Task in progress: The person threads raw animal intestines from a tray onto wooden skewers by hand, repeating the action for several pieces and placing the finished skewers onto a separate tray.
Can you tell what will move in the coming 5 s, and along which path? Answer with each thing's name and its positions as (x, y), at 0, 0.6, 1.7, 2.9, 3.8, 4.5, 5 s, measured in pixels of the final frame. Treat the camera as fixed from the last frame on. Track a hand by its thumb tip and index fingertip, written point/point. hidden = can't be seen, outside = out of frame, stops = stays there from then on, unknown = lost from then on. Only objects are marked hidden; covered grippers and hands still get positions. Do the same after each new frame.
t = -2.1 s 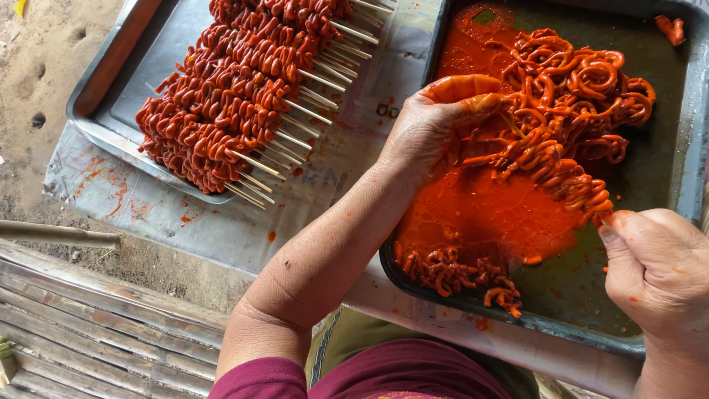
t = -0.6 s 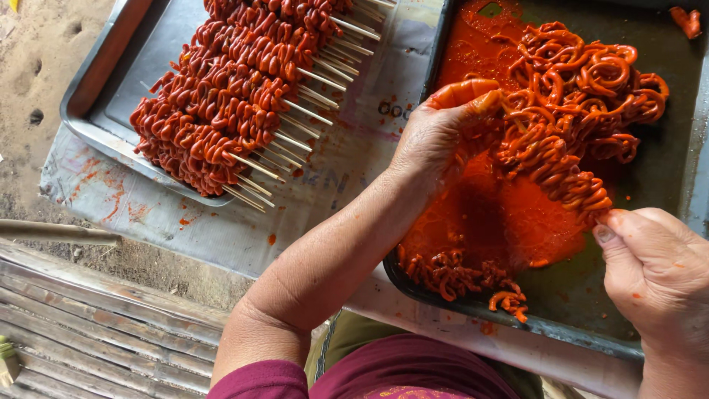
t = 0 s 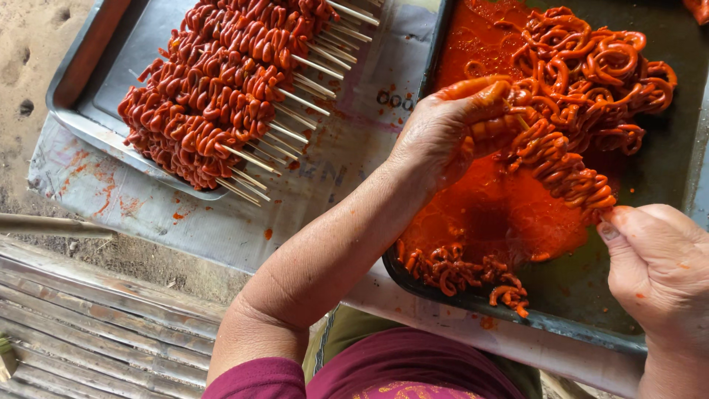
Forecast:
left hand: (490, 86)/(503, 82) (492, 86)/(499, 73) (506, 92)/(512, 77) (507, 99)/(509, 86) (524, 111)/(538, 104) (489, 100)/(508, 95) (499, 96)/(517, 100)
right hand: (607, 224)/(612, 222) (609, 226)/(612, 220) (615, 223)/(619, 221) (630, 232)/(629, 226) (614, 226)/(620, 222) (608, 223)/(611, 221) (613, 218)/(618, 218)

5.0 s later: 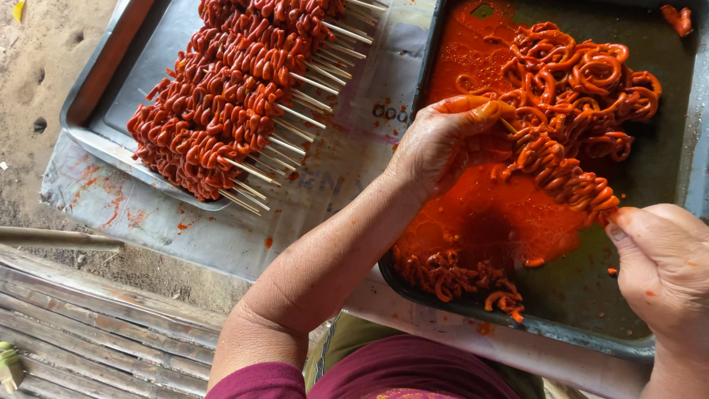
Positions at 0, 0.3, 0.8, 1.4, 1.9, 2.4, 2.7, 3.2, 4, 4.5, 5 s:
left hand: (490, 105)/(509, 109) (499, 110)/(515, 111) (491, 101)/(507, 101) (503, 108)/(515, 109) (502, 112)/(515, 95) (484, 100)/(495, 85) (482, 102)/(490, 87) (487, 110)/(497, 98) (501, 91)/(502, 78) (498, 95)/(501, 82) (496, 97)/(501, 88)
right hand: (608, 221)/(613, 221) (607, 223)/(611, 225) (618, 227)/(617, 222) (601, 222)/(607, 220) (623, 226)/(624, 224) (626, 232)/(625, 225) (622, 231)/(625, 227) (623, 237)/(621, 232) (631, 216)/(624, 217) (623, 218)/(619, 219) (624, 220)/(620, 220)

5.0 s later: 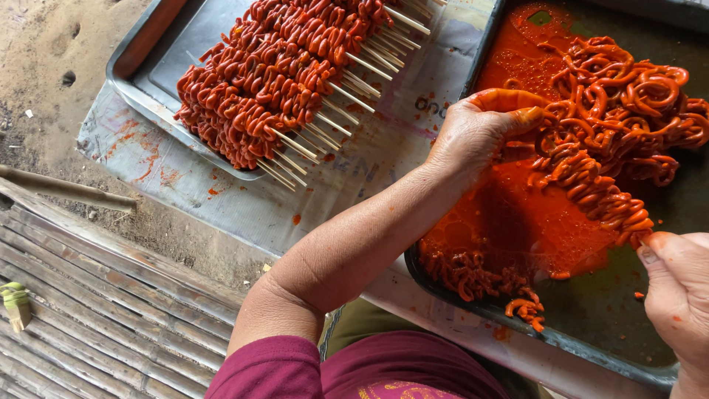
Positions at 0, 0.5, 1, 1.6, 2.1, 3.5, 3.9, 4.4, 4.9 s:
wooden skewer threaded with red intestine: (595, 192) (592, 192) (594, 194) (588, 192) (607, 185) (617, 202) (612, 191) (586, 194) (583, 193)
left hand: (535, 110)/(540, 102) (537, 117)/(542, 108) (540, 116)/(555, 118) (548, 124)/(559, 121) (543, 128)/(553, 119) (478, 63)/(516, 65) (546, 130)/(562, 127) (520, 100)/(534, 95) (530, 104)/(537, 94)
right hand: (648, 250)/(643, 250) (647, 254)/(642, 250) (636, 256)/(637, 252) (620, 251)/(626, 250) (647, 251)/(643, 251) (648, 257)/(648, 253) (644, 250)/(646, 248) (625, 249)/(632, 248) (623, 250)/(631, 248)

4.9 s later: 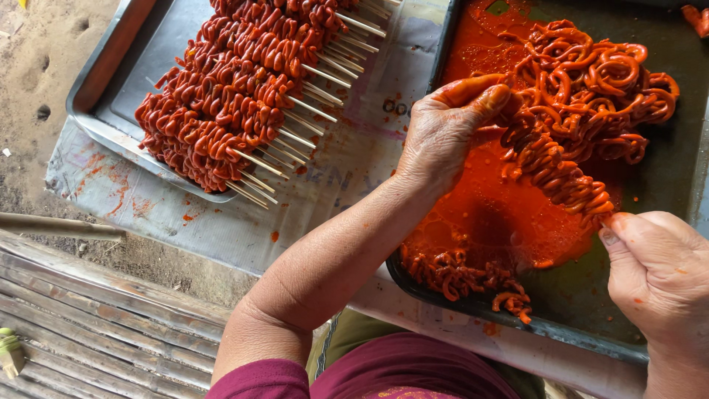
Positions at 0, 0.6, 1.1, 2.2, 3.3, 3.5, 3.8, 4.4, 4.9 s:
wooden skewer threaded with red intestine: (561, 175) (564, 174) (559, 176) (560, 178) (543, 176) (537, 178) stops
left hand: (498, 92)/(505, 81) (500, 99)/(515, 93) (498, 106)/(511, 100) (505, 118)/(520, 111) (544, 189)/(554, 171) (547, 192)/(554, 177) (549, 208)/(554, 176) (558, 213)/(561, 182) (529, 165)/(534, 149)
right hand: (606, 227)/(613, 225) (606, 224)/(611, 220) (604, 228)/(613, 224) (601, 237)/(608, 234) (581, 241)/(592, 235) (577, 241)/(587, 235) (575, 242)/(585, 236) (571, 241)/(578, 233) (576, 241)/(585, 233)

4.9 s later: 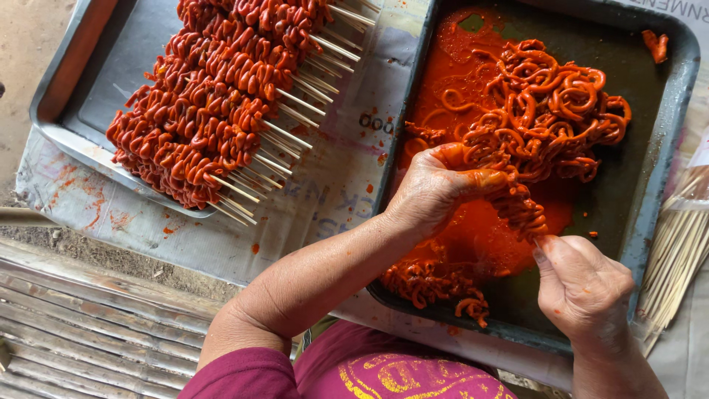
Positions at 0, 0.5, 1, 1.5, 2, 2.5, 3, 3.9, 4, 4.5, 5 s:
wooden skewer threaded with red intestine: (506, 188) (511, 192) (508, 190) (551, 195) (574, 188) (586, 174) (511, 184) (511, 188) (510, 189) (568, 134) outside
left hand: (498, 176)/(505, 159) (490, 169)/(494, 154) (459, 134)/(476, 128) (461, 134)/(481, 138) (470, 158)/(479, 161) (466, 162)/(478, 166) (455, 118)/(476, 120) (496, 181)/(500, 163) (498, 184)/(504, 167) (517, 166)/(518, 146) (508, 250)/(527, 190)
right hand: (537, 244)/(545, 238) (541, 244)/(545, 240) (556, 244)/(551, 235) (572, 261)/(568, 246) (597, 267)/(582, 248) (596, 268)/(584, 254) (553, 246)/(560, 242) (549, 250)/(555, 250) (545, 248)/(550, 244) (605, 205)/(603, 205) (516, 13)/(511, 6)

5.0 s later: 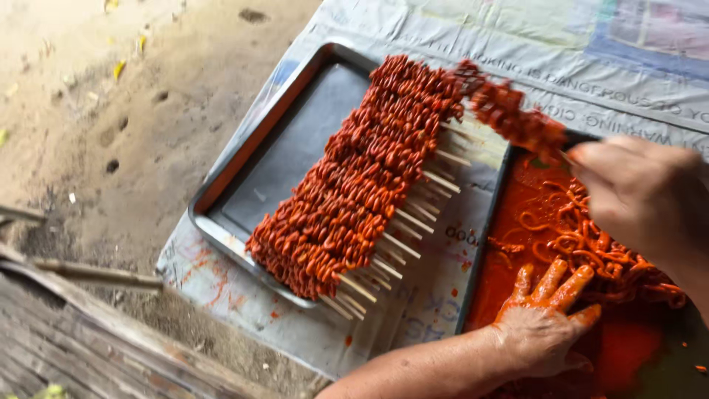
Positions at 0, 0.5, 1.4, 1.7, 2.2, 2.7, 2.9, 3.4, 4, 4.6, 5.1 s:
wooden skewer threaded with red intestine: (510, 111) (440, 58) (415, 85) stops
loose strand of red intestine: hidden hidden hidden hidden hidden (506, 267) (504, 269) (524, 246) (503, 292) (548, 276) (524, 271)
left hand: (583, 373)/(598, 308) (564, 368)/(587, 325) (587, 361)/(604, 331) (582, 388)/(595, 326) (560, 373)/(573, 310) (514, 294)/(526, 283) (514, 282)/(523, 275) (522, 238)/(536, 228) (505, 292)/(519, 288) (551, 282)/(565, 273) (524, 298)/(534, 295)
right hand: (583, 164)/(578, 159) (505, 92)/(491, 96) (493, 105)/(475, 109) (486, 113)/(490, 111) outside outside outside outside outside outside outside

